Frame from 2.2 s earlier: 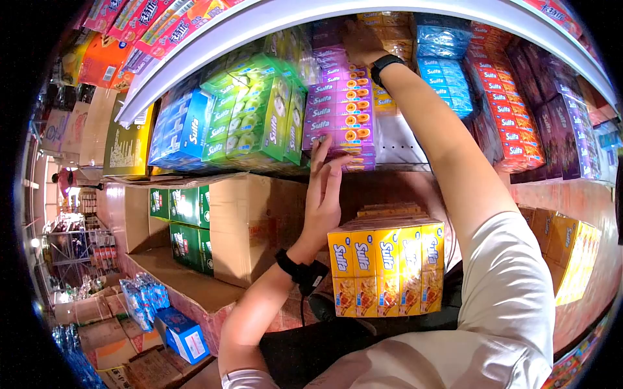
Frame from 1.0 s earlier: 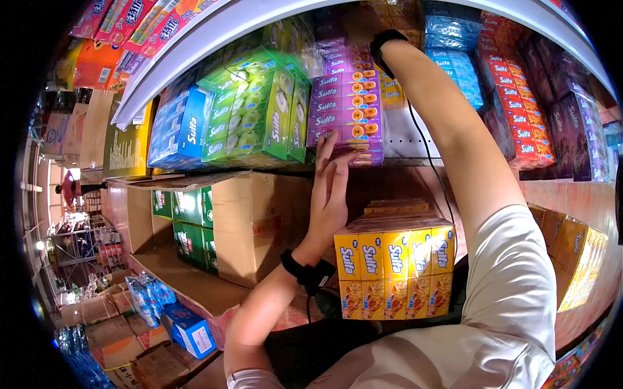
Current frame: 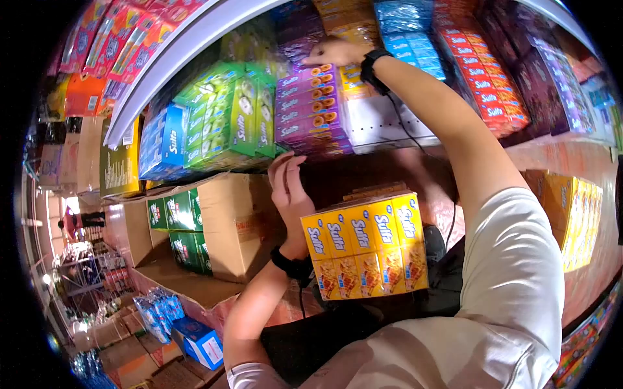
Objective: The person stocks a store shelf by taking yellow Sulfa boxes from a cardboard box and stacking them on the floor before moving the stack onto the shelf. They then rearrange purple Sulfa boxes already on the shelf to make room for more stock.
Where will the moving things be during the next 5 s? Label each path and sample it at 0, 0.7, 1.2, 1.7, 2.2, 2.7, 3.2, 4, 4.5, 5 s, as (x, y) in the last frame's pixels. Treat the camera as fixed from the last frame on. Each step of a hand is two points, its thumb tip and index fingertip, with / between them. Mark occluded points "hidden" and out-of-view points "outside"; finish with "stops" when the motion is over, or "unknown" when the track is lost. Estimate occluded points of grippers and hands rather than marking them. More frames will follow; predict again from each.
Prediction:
stack of purple Sulfa packs: (311, 119) (318, 111) (315, 114) (317, 128) (313, 135) (312, 142) stops
left hand: (297, 164)/(304, 156) (290, 144)/(319, 142) (323, 156)/(302, 146) (279, 170)/(326, 161) (273, 168)/(307, 162) (292, 166)/(306, 159) stops
right hand: (303, 63)/(313, 61) (299, 68)/(310, 82) (301, 67)/(308, 84) (307, 83)/(318, 95) (305, 91)/(315, 109) (309, 67)/(316, 57) (311, 44)/(306, 23) (298, 31)/(294, 14) (328, 88)/(299, 82) (319, 91)/(293, 81)

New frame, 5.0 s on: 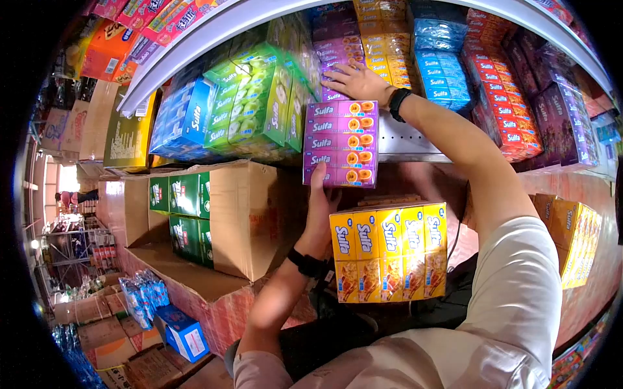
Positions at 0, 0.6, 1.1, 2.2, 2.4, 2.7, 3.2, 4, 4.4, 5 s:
stack of purple Sulfa packs: (341, 144) (340, 142) (340, 140) (340, 141) (340, 140) (340, 139) (341, 141) (342, 149) (343, 156) (342, 159)
purple Sulfa multipack: (344, 81) (343, 81) (342, 80) (342, 80) (342, 81) (343, 80) (344, 83) (342, 89) (342, 94) (339, 101)
left hand: (318, 166)/(328, 162) (319, 165)/(331, 161) (317, 164)/(331, 160) (318, 163)/(328, 161) (318, 163)/(328, 161) (318, 161)/(329, 160) (317, 162)/(328, 161) (319, 172)/(339, 164) (321, 176)/(349, 166) (318, 178)/(354, 170)
right hand: (347, 94)/(324, 80) (342, 83)/(343, 59) (340, 81)/(357, 57) (351, 95)/(329, 87) (348, 98)/(323, 82) (350, 105)/(327, 89) (352, 105)/(329, 90) (352, 106)/(326, 93) (353, 101)/(325, 95) (349, 103)/(322, 98)

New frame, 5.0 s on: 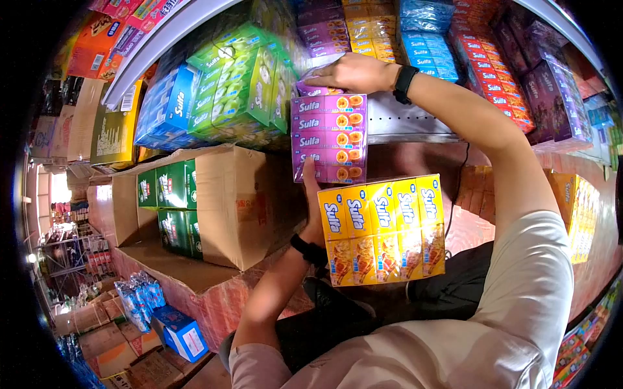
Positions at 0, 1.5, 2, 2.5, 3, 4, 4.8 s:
purple Sulfa multipack: (324, 81) (293, 97) (322, 87) (317, 94) (315, 92) (319, 103) (319, 105)
left hand: (305, 158)/(342, 149) (303, 126)/(330, 127) (306, 128)/(328, 129) (288, 119)/(320, 116) (294, 125)/(317, 125) (287, 140)/(299, 138) (288, 142)/(298, 136)
right hand: (335, 84)/(307, 79) (319, 104)/(272, 91) (321, 58)/(327, 31) (322, 64)/(325, 46) (350, 25)/(340, 45) (328, 29)/(324, 4) (325, 30)/(321, 9)

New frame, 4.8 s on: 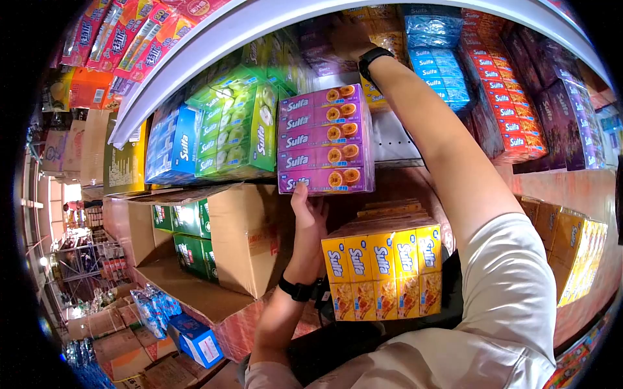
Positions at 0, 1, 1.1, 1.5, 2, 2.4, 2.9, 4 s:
purple Sulfa multipack: (324, 140) (323, 134) (323, 135) (325, 137) (322, 138) (320, 139) (320, 140) (320, 116)
purple Sulfa multipack: (331, 57) (323, 74) (321, 76) hidden hidden hidden hidden hidden
left hand: (294, 182)/(306, 171) (288, 177)/(308, 170) (288, 178)/(311, 170) (284, 181)/(312, 174) (283, 182)/(312, 174) (282, 183)/(308, 173) (291, 181)/(306, 172) (300, 168)/(308, 170)
right hand: (329, 50)/(323, 27) (336, 70)/(325, 58) (342, 75)/(327, 65) (342, 80)/(345, 74) (343, 89)/(342, 84) (349, 74)/(346, 71) (332, 50)/(329, 44) (317, 43)/(306, 28)

